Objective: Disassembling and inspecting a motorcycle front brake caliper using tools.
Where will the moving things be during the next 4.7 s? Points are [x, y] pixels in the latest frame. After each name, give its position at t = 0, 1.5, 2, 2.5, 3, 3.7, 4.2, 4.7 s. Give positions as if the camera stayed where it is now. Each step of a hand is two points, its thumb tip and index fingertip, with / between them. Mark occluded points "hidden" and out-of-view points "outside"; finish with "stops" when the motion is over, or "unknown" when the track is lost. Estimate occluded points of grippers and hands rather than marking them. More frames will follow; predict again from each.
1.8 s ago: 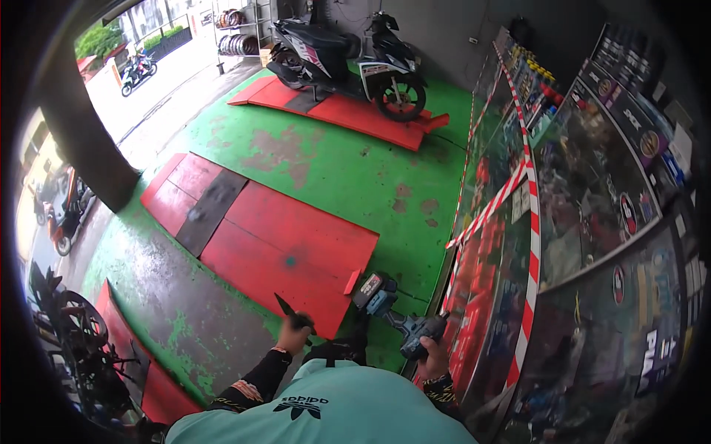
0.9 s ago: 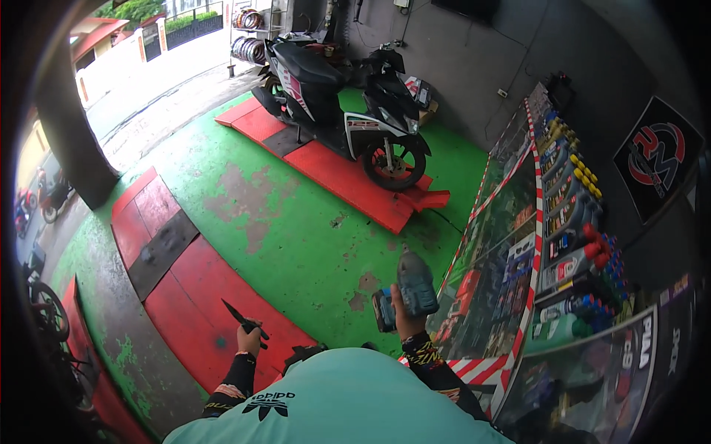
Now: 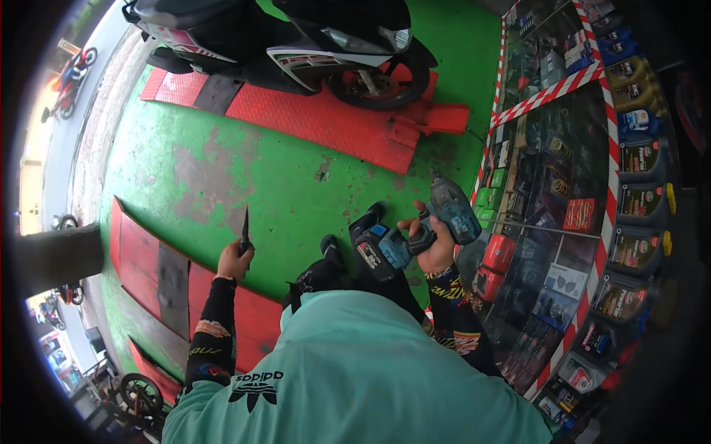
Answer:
teal cordless impact wrench: [428, 231] [375, 131] [374, 128] [370, 132] [361, 136] [364, 115] stops
blue-handled long-nose pliers: [244, 234] [353, 125] stops
black socket bit: hidden hidden [354, 113] [350, 120] [346, 123] [357, 92] stops
left hand: [250, 251]/[248, 251] [350, 126]/[351, 119] [355, 120]/[354, 110] [348, 132]/[350, 127] [350, 134]/[353, 132] [364, 95]/[375, 99] stops
right hand: [431, 219]/[416, 204] [373, 147]/[374, 141] [372, 147]/[373, 137] [368, 152]/[366, 142] [366, 151]/[364, 140] [368, 123]/[373, 116] stops

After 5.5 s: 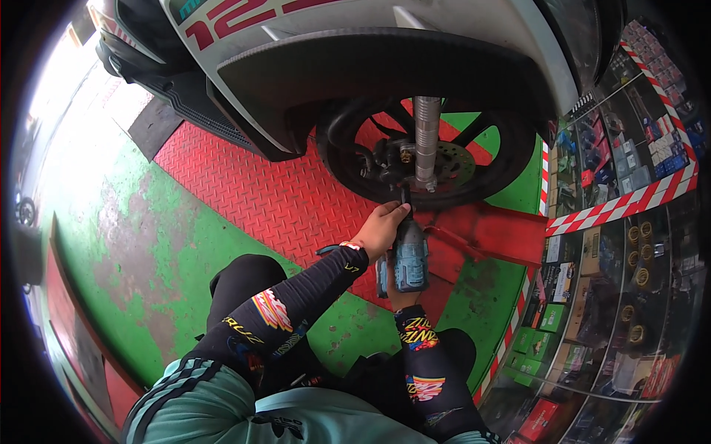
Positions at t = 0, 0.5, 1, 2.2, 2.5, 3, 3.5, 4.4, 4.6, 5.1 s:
teal cordless impact wrench: [408, 259] [404, 256] [404, 257] [280, 210] [242, 201] [260, 201] stops
black socket bit: [405, 198] [402, 191] [403, 190] [284, 173] [239, 167] stops
left hand: [407, 203]/[412, 211] [405, 196]/[412, 206] [404, 195]/[411, 205] [354, 204]/[360, 208] [320, 202]/[324, 201] [357, 202]/[356, 202] [359, 201]/[359, 190] [376, 185]/[364, 161] [380, 185]/[372, 166] [376, 178]/[375, 173]
right hand: [388, 260]/[400, 245] [388, 256]/[402, 243] [387, 256]/[400, 243] [299, 214]/[301, 205] [264, 230]/[269, 227] [404, 190]/[390, 201] [405, 190]/[393, 208] [413, 147]/[401, 168] [416, 157]/[401, 175] [403, 262]/[406, 259]

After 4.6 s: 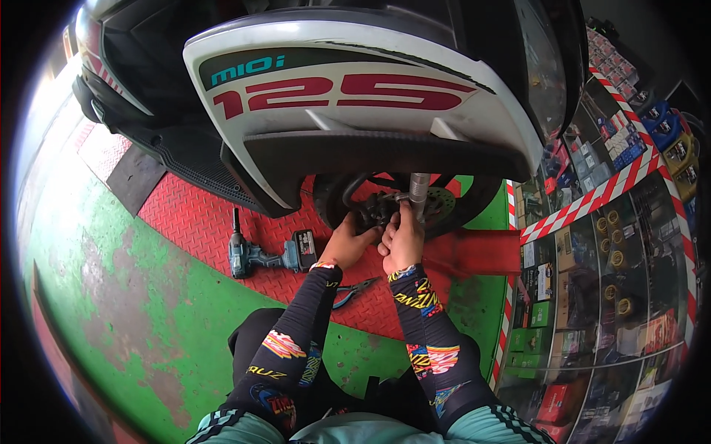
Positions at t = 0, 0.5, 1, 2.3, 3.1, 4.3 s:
left hand: [374, 229]/[363, 212] [371, 224]/[368, 219] [372, 228]/[359, 222] [363, 207]/[353, 211] [369, 208]/[358, 213] [385, 215]/[371, 194]
right hand: [407, 202]/[395, 219] [397, 292]/[398, 290] [400, 297]/[401, 289] [374, 213]/[350, 214] [381, 212]/[355, 215] [385, 218]/[367, 213]

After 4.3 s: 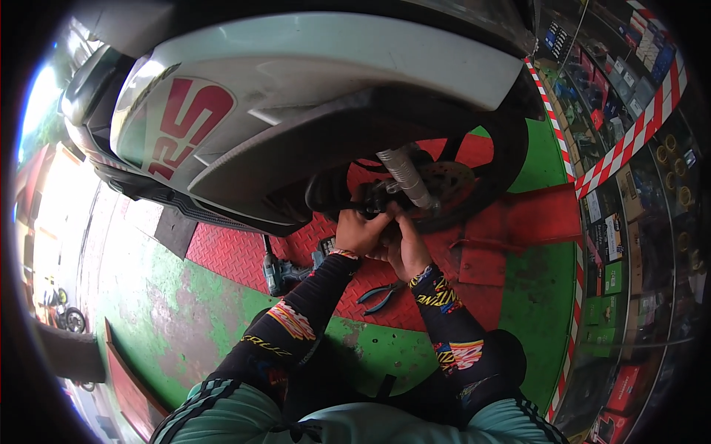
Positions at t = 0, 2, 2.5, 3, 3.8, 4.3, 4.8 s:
blue-handled long-nose pliers: [382, 294] [420, 286] [423, 251] [434, 249] [447, 240] [451, 235] [421, 288]
black front brake caliper: [375, 198] [380, 197] [385, 196] [384, 197] [385, 198] [392, 195] [388, 200]
right hand: [398, 210]/[380, 207] [401, 312]/[416, 283] [414, 272]/[420, 257] [425, 271]/[424, 257] [450, 271]/[443, 255] [456, 263]/[450, 249] [424, 310]/[432, 296]

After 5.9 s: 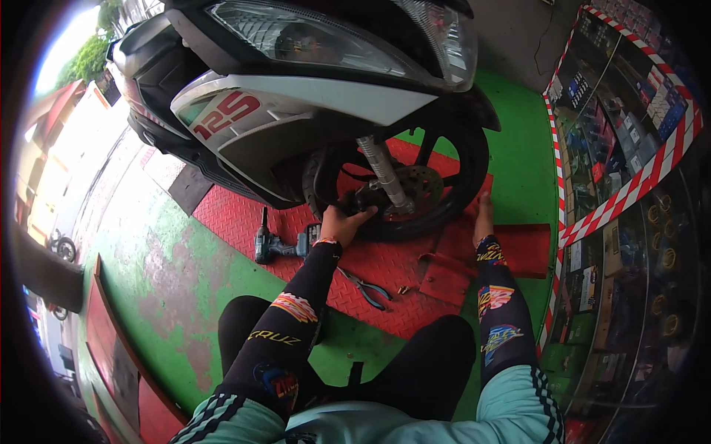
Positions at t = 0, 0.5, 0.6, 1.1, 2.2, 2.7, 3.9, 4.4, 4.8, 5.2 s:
black front brake caliper: [359, 202] [357, 207] [358, 204] [355, 209] [354, 211] [347, 211] [357, 213] [362, 208] [362, 203] [360, 213]
left hand: [373, 210]/[361, 194] [366, 222]/[360, 199] [365, 218]/[358, 196] [362, 220]/[355, 205] [364, 216]/[354, 206] [358, 215]/[342, 203] [365, 217]/[353, 204] [374, 213]/[360, 198] [383, 207]/[372, 191] [372, 222]/[359, 203]
right hand: [484, 194]/[481, 194] [485, 198]/[467, 191] [481, 198]/[464, 190] [483, 170]/[480, 167] [479, 163]/[483, 155] [473, 153]/[481, 137] [475, 151]/[484, 135] [439, 163]/[437, 149] [449, 188]/[447, 174] [489, 174]/[484, 165]

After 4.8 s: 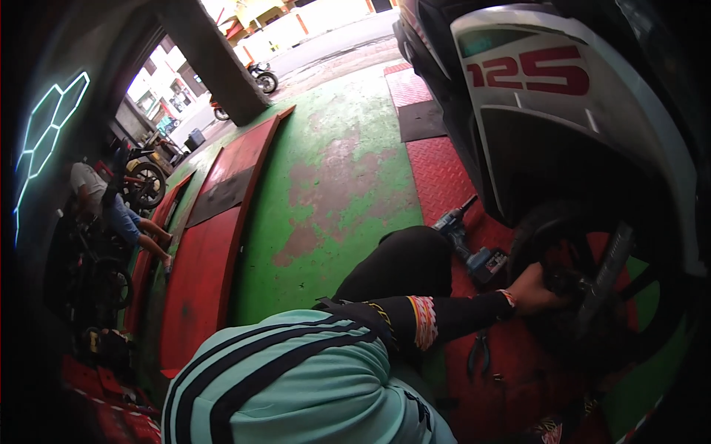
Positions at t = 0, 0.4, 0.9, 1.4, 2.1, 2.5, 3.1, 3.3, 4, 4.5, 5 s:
black front brake caliper: [564, 282] [553, 288] [546, 281] [547, 280] [537, 283] [539, 287] [525, 282] [510, 271] hidden hidden hidden
black scooter front wheel: [598, 291] [590, 299] [584, 305] [579, 303] [586, 311] [586, 311] [586, 311] [586, 311] [586, 311] hidden hidden
left hand: [574, 305]/[580, 279] [554, 306]/[561, 277] [549, 301]/[555, 275] [550, 302]/[556, 273] [522, 308]/[551, 279] [522, 307]/[550, 276] [512, 301]/[532, 278] [482, 295]/[497, 272] outside/[518, 442] outside [59, 332]/[64, 335]
right hand: [616, 335]/[626, 320] [647, 360]/[651, 346] [651, 353]/[666, 336] [648, 362]/[653, 337] [531, 363]/[536, 368] [488, 358]/[495, 358] [529, 424]/[525, 390] outside/[545, 430] [163, 392]/[170, 388] [115, 328]/[126, 333] unknown

